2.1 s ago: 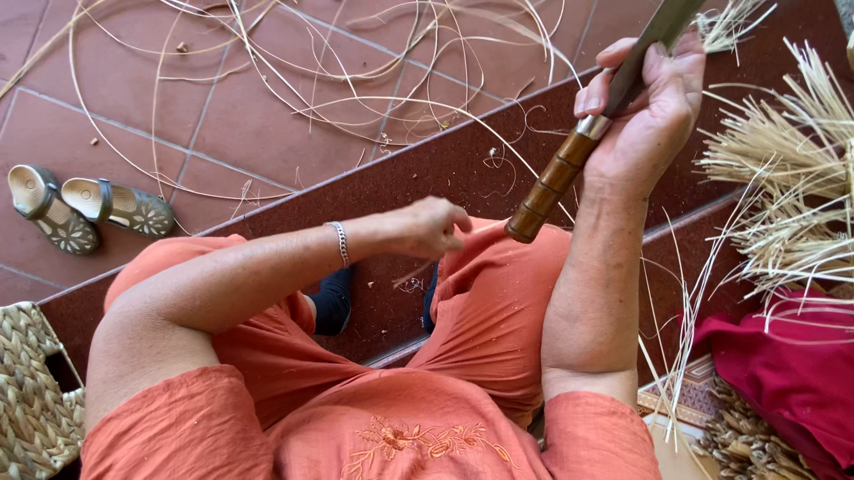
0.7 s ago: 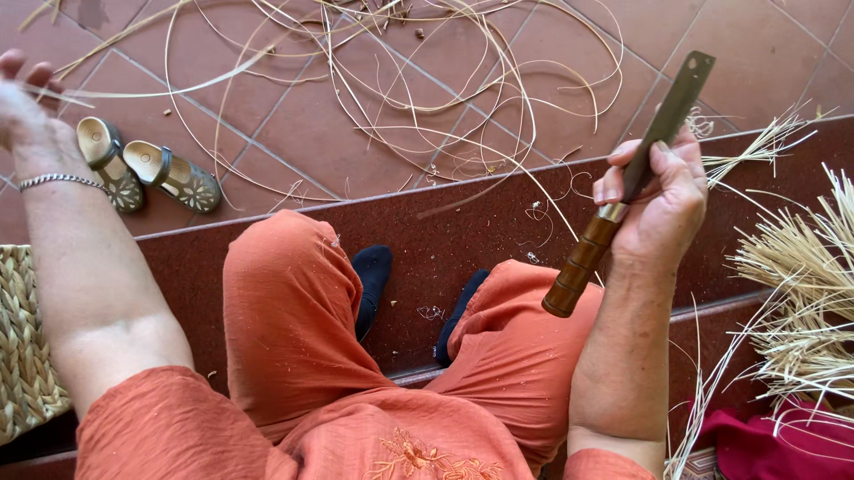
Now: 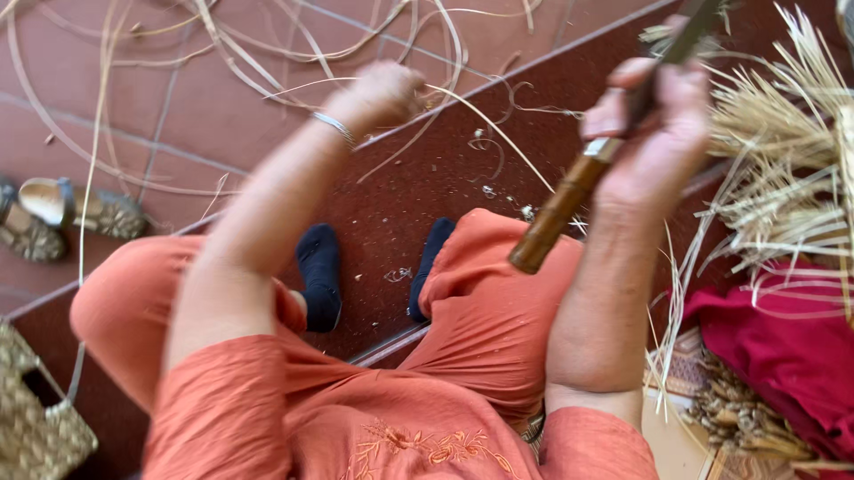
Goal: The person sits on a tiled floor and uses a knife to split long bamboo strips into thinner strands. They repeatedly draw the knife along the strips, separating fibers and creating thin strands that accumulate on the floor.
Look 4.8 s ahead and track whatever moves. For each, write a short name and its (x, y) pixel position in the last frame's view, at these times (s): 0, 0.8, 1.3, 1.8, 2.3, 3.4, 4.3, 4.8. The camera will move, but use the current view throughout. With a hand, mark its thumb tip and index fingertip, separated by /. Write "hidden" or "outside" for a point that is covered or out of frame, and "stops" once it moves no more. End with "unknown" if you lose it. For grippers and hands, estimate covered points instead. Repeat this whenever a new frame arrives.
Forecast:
wooden-handled knife: (617, 133) (471, 151) (353, 259) (408, 146) (384, 149) (385, 150) (429, 123) (457, 102)
long flat bamboo strip: (507, 140) (630, 231) (642, 175) (485, 135) (281, 84) (308, 86) (322, 82) (322, 74)
left hand: (434, 105)/(427, 94) (533, 212)/(571, 171) outside unknown
right hand: (674, 65)/(668, 45) (489, 132)/(458, 60) (355, 266)/(290, 224) (401, 114)/(355, 39) (352, 101)/(324, 62) (354, 96)/(345, 82) (413, 63)/(414, 49) (453, 34)/(455, 21)

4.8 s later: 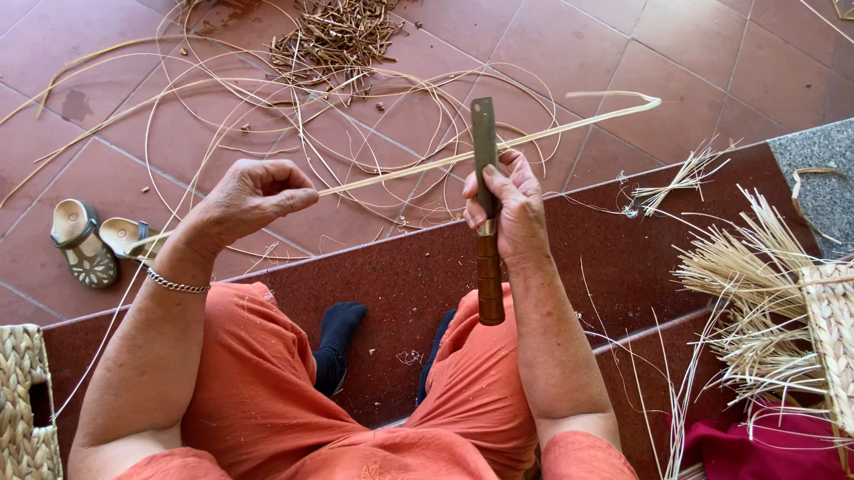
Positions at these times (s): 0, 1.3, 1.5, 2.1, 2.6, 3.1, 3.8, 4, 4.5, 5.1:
wooden-handled knife: (487, 211) (475, 219) (493, 212) (520, 201) (441, 221) (455, 218) (481, 208) (481, 206) (492, 199) (500, 193)
long flat bamboo strip: (400, 173) (399, 179) (400, 174) (374, 153) (341, 171) (361, 175) (363, 178) (348, 180) (326, 184) (310, 168)
left hand: (315, 197)/(317, 197) (334, 190)/(337, 197) (311, 179)/(311, 194) (209, 124)/(209, 165) (366, 171)/(359, 170) (374, 179)/(374, 178) (324, 185)/(323, 184) (317, 187)/(316, 187) (304, 189)/(303, 190) (264, 173)/(267, 159)
right hand: (491, 165)/(493, 158) (481, 173)/(481, 167) (499, 170)/(496, 161) (537, 156)/(537, 152) (443, 179)/(444, 171) (458, 173)/(460, 166) (486, 166)/(487, 155) (484, 164)/(485, 155) (499, 155)/(501, 149) (506, 152)/(512, 149)

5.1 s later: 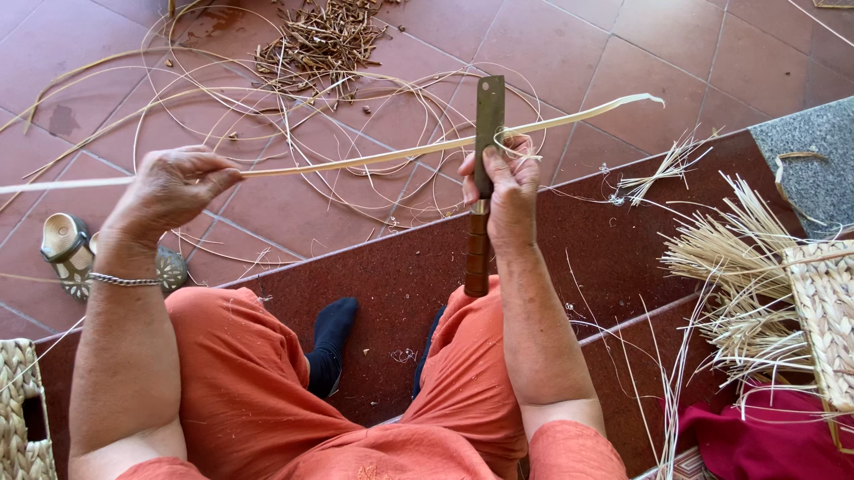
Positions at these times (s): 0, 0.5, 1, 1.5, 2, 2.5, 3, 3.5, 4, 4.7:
wooden-handled knife: (483, 187) (420, 214) (474, 193) (519, 187) (560, 194) (482, 209) (464, 224) (520, 200) (438, 226) (638, 227)
long flat bamboo strip: (294, 169) (251, 198) (240, 190) (220, 180) (189, 179) (313, 181) (303, 195) (267, 184) (192, 255) (168, 236)
left hand: (249, 176)/(252, 163) (377, 176)/(375, 172) (354, 181)/(350, 176) (303, 177)/(299, 169) (277, 162)/(273, 153) (329, 191)/(333, 171) (398, 199)/(402, 189) (332, 192)/(338, 183) (402, 200)/(409, 190) (372, 178)/(386, 171)
right hand: (487, 146)/(492, 142) (416, 175)/(419, 169) (478, 155)/(479, 143) (534, 146)/(530, 135) (590, 152)/(576, 133) (479, 174)/(470, 143) (465, 184)/(461, 175) (532, 161)/(531, 162) (440, 189)/(441, 183) (670, 174)/(664, 162)

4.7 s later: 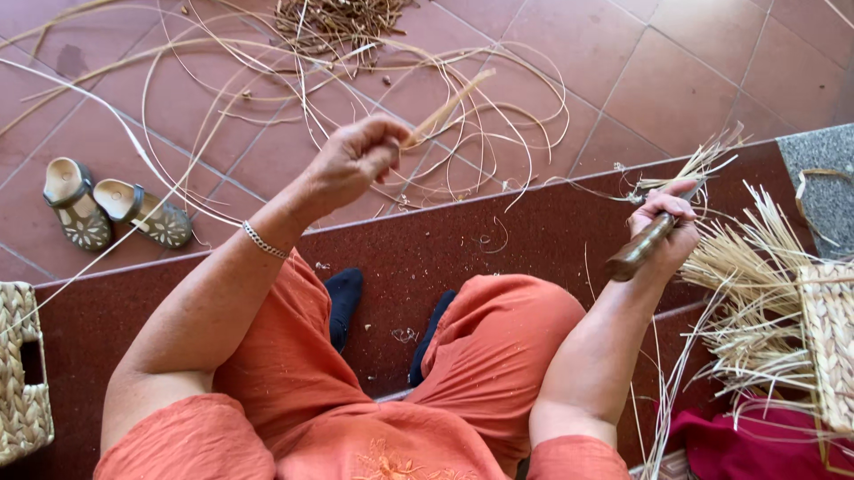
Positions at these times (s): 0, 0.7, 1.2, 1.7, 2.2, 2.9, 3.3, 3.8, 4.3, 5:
wooden-handled knife: (657, 231) (580, 304) (457, 333) (367, 361) (375, 382) (376, 393) (371, 402) (375, 408) (375, 408) (379, 390)
long flat bamboo strip: (180, 193) (187, 212) outside (70, 363) (89, 363) (113, 357) (105, 365) (115, 364) (98, 378) (101, 384)
left hand: (394, 153)/(408, 148) (393, 155)/(398, 146) (194, 237)/(200, 232) (287, 336)/(289, 331) (295, 357)/(298, 349) (306, 377)/(305, 366) (315, 384)/(304, 376) (323, 390)/(314, 385) (331, 396)/(317, 392) (324, 381)/(313, 376)
right hand: (697, 179)/(693, 166) (598, 264)/(567, 239) (480, 286)/(436, 263) (381, 326)/(327, 302) (388, 349)/(331, 332) (387, 366)/(333, 353) (385, 385)/(332, 359) (396, 400)/(341, 365) (397, 395)/(341, 371) (397, 379)/(334, 362)

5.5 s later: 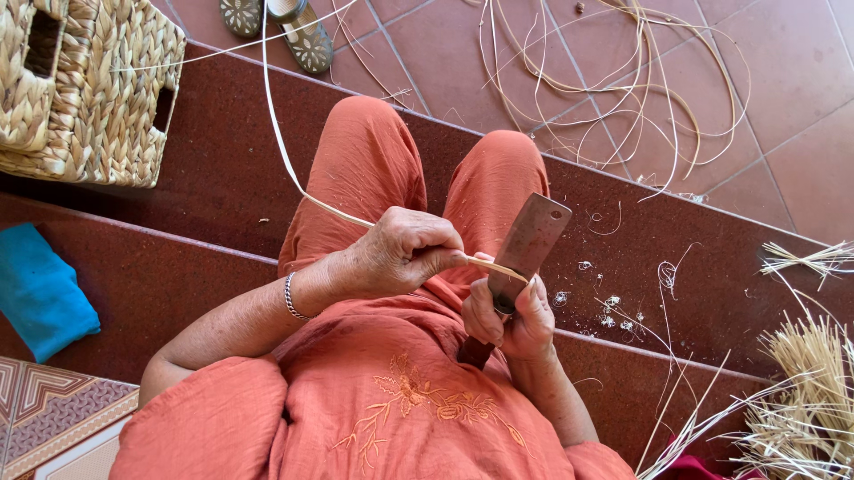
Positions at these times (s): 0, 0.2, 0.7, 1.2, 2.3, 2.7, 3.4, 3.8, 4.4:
wooden-handled knife: (507, 291) (502, 287) (492, 280) (484, 252) (571, 238) (624, 290) (537, 388) (543, 469) (699, 225)
long flat bamboo strip: (287, 163) (295, 161) (293, 158) (290, 149) (290, 156) (284, 106) (376, 120) (421, 159) (381, 173)
left hand: (465, 264)/(456, 256) (470, 263)/(460, 257) (476, 258)/(465, 253) (504, 278)/(532, 245) (447, 219)/(457, 224) (478, 172)/(483, 161) (470, 303)/(482, 286) (458, 329)/(478, 301) (486, 213)/(485, 207)
right hand: (537, 288)/(476, 257) (533, 285)/(476, 256) (524, 273)/(469, 262) (503, 248)/(475, 248) (610, 233)/(549, 200) (672, 286)/(621, 207) (565, 378)/(519, 333) (621, 470)/(532, 424) (755, 225)/(686, 178)

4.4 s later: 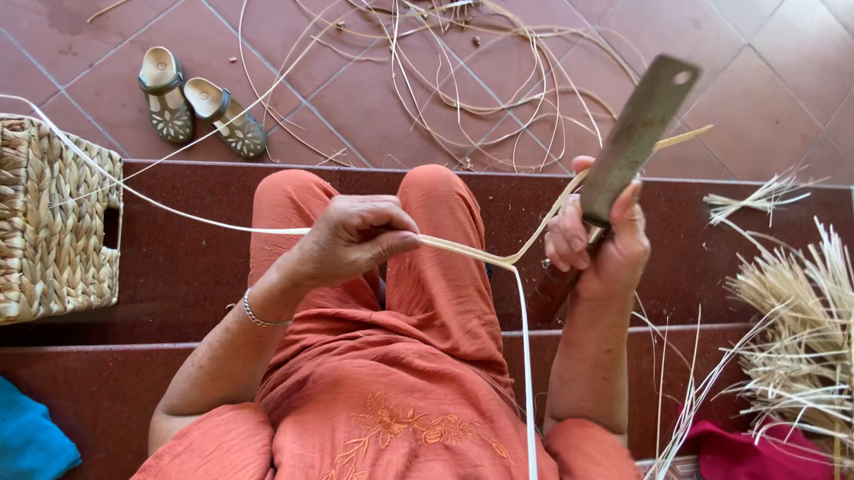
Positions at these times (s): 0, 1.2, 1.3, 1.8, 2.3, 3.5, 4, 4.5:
wooden-handled knife: (603, 200) (593, 194) (529, 214) (509, 173) (514, 155) (582, 383) hidden hidden
long flat bamboo strip: (307, 232) (338, 189) (351, 186) (371, 165) (378, 150) (322, 171) (335, 165) (343, 159)
left hand: (415, 241)/(414, 237) (425, 178)/(420, 177) (435, 177)/(427, 178) (424, 159)/(424, 163) (438, 146)/(423, 150) (418, 139)/(416, 144) (415, 148)/(413, 148) (407, 136)/(407, 138)
right hand: (647, 187)/(579, 163) (620, 175)/(565, 142) (564, 190)/(509, 164) (529, 147)/(491, 150) (530, 110)/(498, 118) outside/(828, 339) unknown

